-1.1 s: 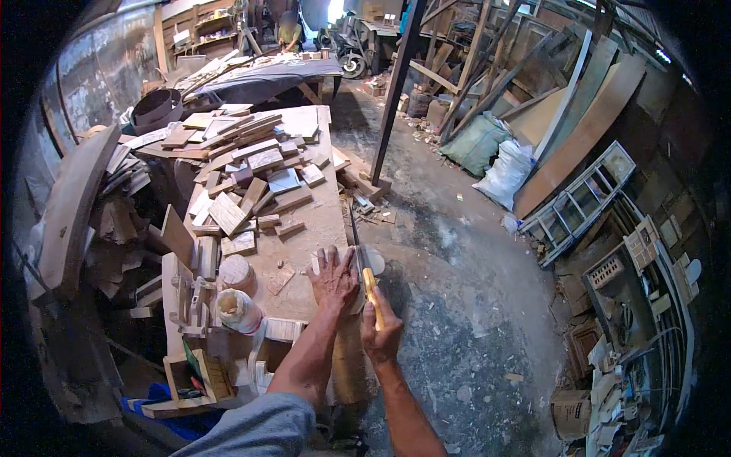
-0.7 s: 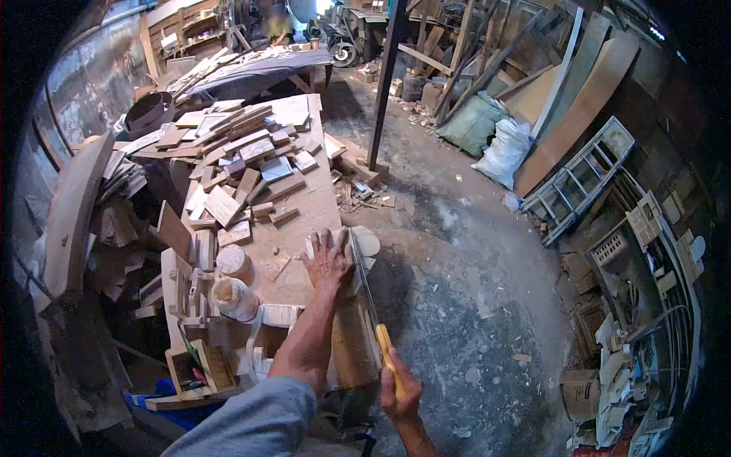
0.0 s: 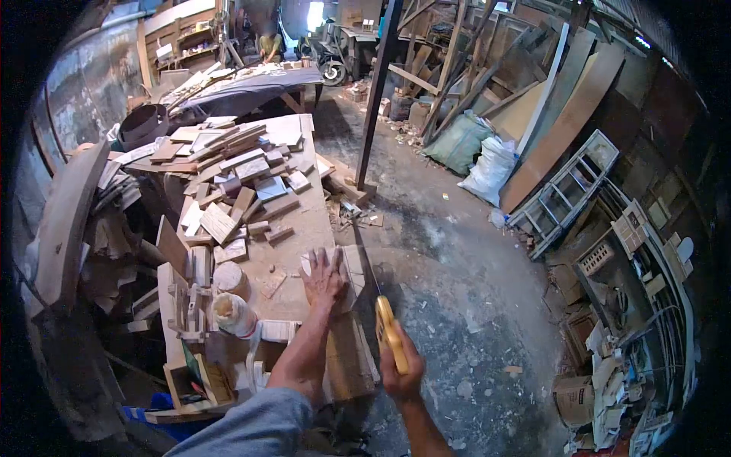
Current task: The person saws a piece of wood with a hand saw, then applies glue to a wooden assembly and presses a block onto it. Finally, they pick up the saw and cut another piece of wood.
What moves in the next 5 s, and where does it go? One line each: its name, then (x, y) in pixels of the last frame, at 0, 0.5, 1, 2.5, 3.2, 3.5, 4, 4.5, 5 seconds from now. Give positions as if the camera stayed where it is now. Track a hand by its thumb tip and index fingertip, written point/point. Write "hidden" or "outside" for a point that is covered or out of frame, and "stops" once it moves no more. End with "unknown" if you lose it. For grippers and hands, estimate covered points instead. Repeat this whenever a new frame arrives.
hand saw with yellow handle: (380, 298) (350, 257) (357, 274) (366, 311) (356, 276) (351, 260) (357, 269) (353, 289) (344, 232)
right hand: (383, 349)/(396, 326) (355, 289)/(362, 274) (363, 313)/(367, 296) (372, 353)/(382, 336) (364, 308)/(369, 291) (351, 298)/(360, 281) (356, 297)/(360, 282) (353, 321)/(364, 302) (345, 229)/(351, 232)

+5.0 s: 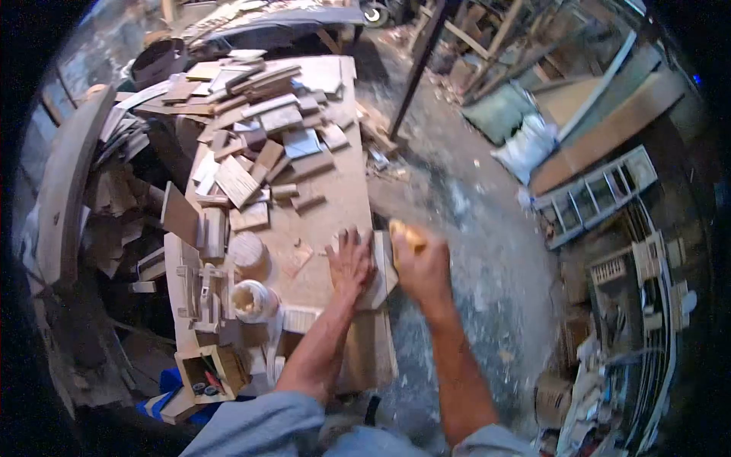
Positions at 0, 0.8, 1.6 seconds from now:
hand saw with yellow handle: (396, 231) (394, 248) (395, 223)
right hand: (400, 231)/(403, 230) (397, 285)/(404, 267) (393, 234)/(397, 224)

